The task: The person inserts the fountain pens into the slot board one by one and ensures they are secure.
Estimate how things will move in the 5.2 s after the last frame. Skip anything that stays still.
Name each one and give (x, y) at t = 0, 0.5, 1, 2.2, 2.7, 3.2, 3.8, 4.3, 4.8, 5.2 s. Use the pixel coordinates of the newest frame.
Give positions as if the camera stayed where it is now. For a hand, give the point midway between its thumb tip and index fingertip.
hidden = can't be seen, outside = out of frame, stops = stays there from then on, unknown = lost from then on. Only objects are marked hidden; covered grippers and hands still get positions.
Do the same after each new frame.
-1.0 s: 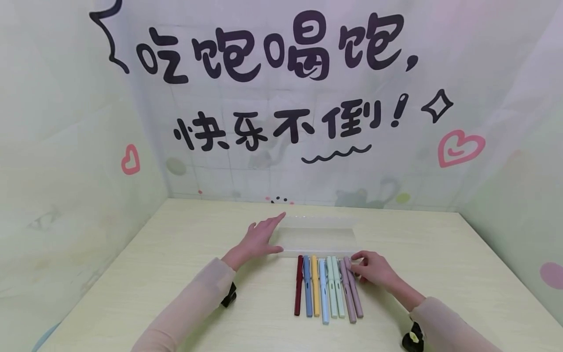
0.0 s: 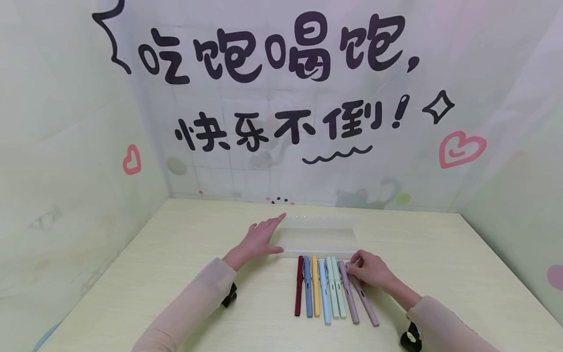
mauve fountain pen: (362, 293) (366, 296) (370, 290) (366, 244) (363, 224) (361, 221) (358, 221) (357, 225) stops
right hand: (342, 266) (343, 262) (346, 258) (355, 215) (356, 197) (353, 195) (349, 197) (348, 201) (347, 205) (345, 205)

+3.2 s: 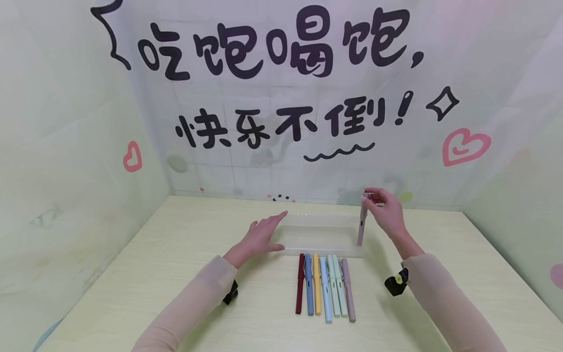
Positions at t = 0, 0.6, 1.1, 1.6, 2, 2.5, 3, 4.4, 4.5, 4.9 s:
right hand: (355, 194) (351, 195) (350, 199) (348, 203) (347, 203) (348, 202) (347, 202) (344, 234) (341, 240) (337, 255)

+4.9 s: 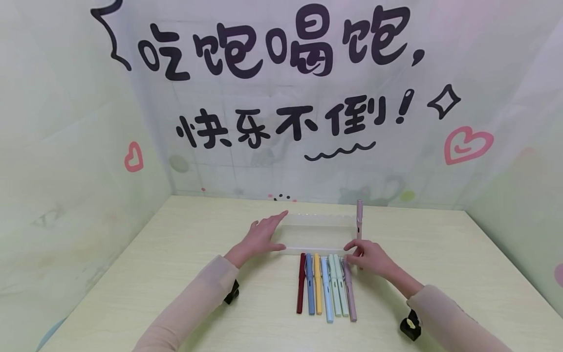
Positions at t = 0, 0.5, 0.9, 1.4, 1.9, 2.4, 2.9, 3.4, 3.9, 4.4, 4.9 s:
mauve fountain pen: (349, 289) (350, 290) (350, 290) (350, 288) (359, 287) (359, 263) (361, 239) (359, 227) (357, 219) (355, 219) (353, 222)
right hand: (338, 254) (334, 262) (335, 264) (338, 262) (341, 256) (345, 234) (350, 211) (350, 200) (351, 193) (350, 195) (346, 201)

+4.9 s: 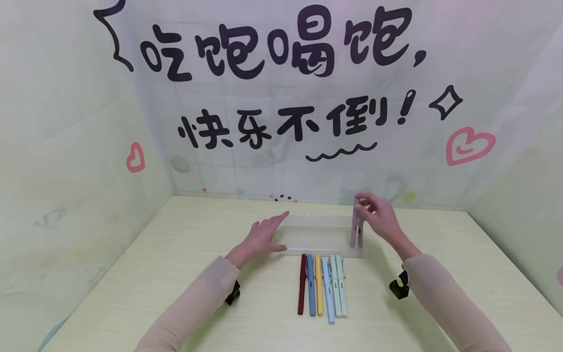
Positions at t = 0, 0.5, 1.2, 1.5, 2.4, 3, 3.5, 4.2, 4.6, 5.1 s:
mint green fountain pen: (341, 286) (341, 286) (341, 286) (341, 286) (341, 286) (341, 286) (341, 286) (342, 287) (351, 291) (355, 291)
right hand: (348, 202) (344, 205) (345, 204) (344, 203) (346, 199) (338, 227) (335, 254) (333, 263) stops

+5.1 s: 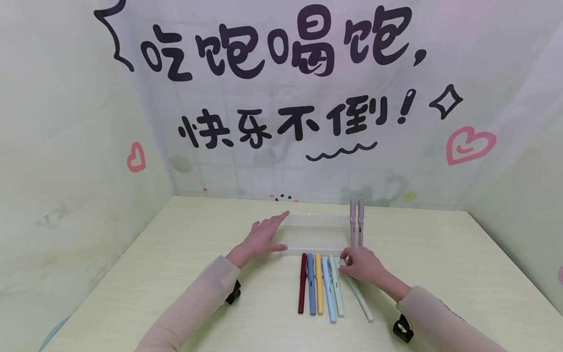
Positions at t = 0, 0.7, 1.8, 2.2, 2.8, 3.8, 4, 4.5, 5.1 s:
mint green fountain pen: (355, 290) (362, 290) (358, 268) (356, 258) (355, 234) (352, 221) (350, 221) (348, 221) (347, 224)
right hand: (333, 264) (333, 262) (337, 238) (339, 229) (343, 207) (343, 195) (343, 195) (341, 196) (337, 203)

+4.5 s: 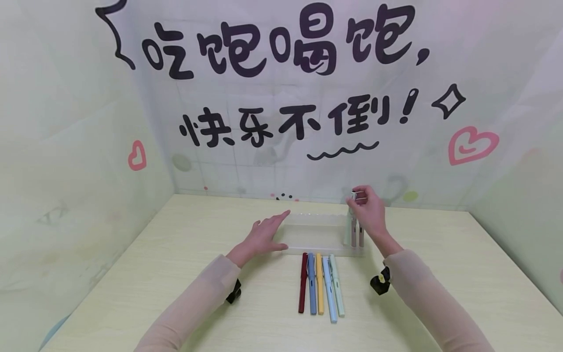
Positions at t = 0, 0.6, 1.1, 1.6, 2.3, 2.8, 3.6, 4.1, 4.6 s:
right hand: (342, 195) (338, 202) (336, 204) (336, 203) (335, 200) (335, 200) (341, 201) (332, 232) (327, 252)

